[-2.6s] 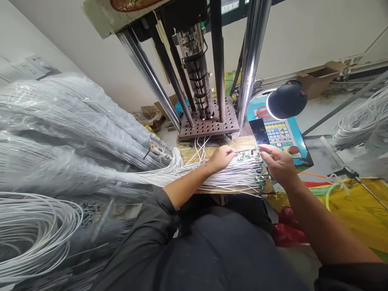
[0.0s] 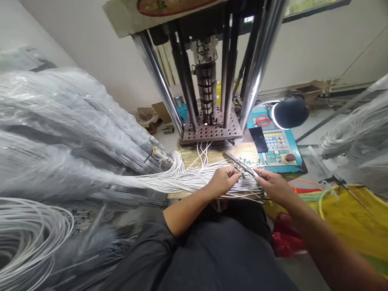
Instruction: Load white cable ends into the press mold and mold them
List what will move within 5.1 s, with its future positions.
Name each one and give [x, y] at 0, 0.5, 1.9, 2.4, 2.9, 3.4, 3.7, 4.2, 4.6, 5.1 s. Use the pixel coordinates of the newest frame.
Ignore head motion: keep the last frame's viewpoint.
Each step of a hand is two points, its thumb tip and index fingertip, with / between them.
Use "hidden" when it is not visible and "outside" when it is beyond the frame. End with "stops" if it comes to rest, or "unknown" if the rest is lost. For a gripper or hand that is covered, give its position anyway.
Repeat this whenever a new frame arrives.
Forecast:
left hand: [242, 175]/[238, 180] [244, 179]/[240, 184] [244, 170]/[241, 174] [245, 174]/[243, 177] [241, 176]/[245, 177] [245, 168]/[243, 170] [242, 157]/[240, 162] [241, 160]/[238, 161] [239, 166]/[239, 166] [232, 170]/[237, 170]

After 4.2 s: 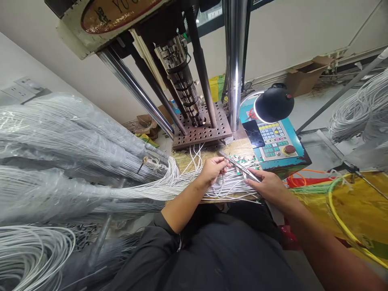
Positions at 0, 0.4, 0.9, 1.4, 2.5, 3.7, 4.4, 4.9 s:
left hand: [231, 160]/[229, 160] [230, 166]/[231, 166] [226, 170]/[231, 170] [228, 170]/[231, 172] [228, 169]/[230, 173] [224, 158]/[224, 158] [225, 165]/[223, 169] [225, 165]/[224, 168]

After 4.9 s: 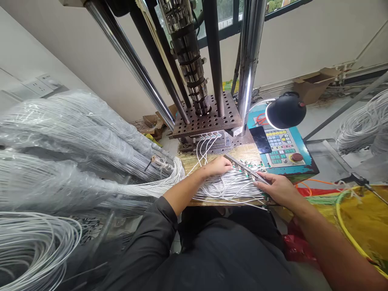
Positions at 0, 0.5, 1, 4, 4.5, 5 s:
second long metal jig bar: hidden hidden [207, 136] hidden [218, 136] [207, 149]
small bunch of white cables: [204, 147] [204, 147] [204, 147] [195, 144] [197, 151] [175, 165]
left hand: [232, 169]/[230, 172] [232, 168]/[230, 172] [219, 154]/[218, 154] [208, 148]/[206, 151] [209, 156]/[207, 158] [165, 146]/[161, 148]

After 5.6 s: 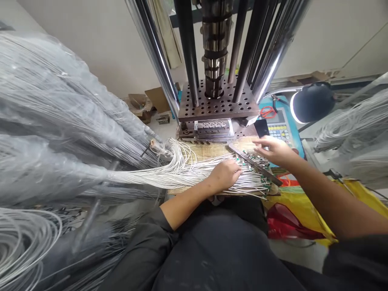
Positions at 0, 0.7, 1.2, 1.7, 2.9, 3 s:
left hand: [243, 171]/[241, 173] [266, 193]/[260, 191] [258, 176]/[252, 177] [258, 177]/[251, 179] [247, 164]/[247, 155] [247, 164]/[247, 155]
right hand: [253, 147]/[250, 142] [273, 175]/[266, 170] [268, 174]/[260, 168] [265, 175]/[259, 165] [262, 172]/[259, 163] [262, 171]/[259, 162]

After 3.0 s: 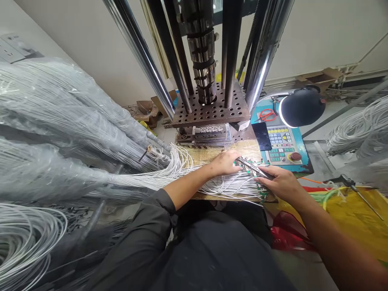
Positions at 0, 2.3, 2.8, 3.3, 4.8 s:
small bunch of white cables with green ends: [235, 171] [210, 147] [206, 157] [208, 151] hidden
left hand: [242, 169]/[242, 160] [209, 129]/[208, 132] [214, 136]/[217, 136] [209, 136]/[212, 135] unknown

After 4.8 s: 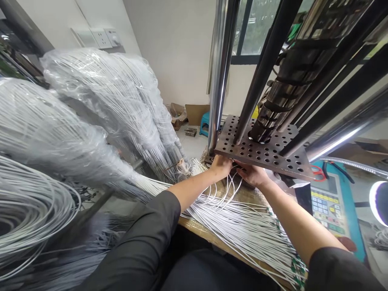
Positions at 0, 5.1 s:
right hand: [239, 169]/[234, 159] [274, 273]/[291, 266]

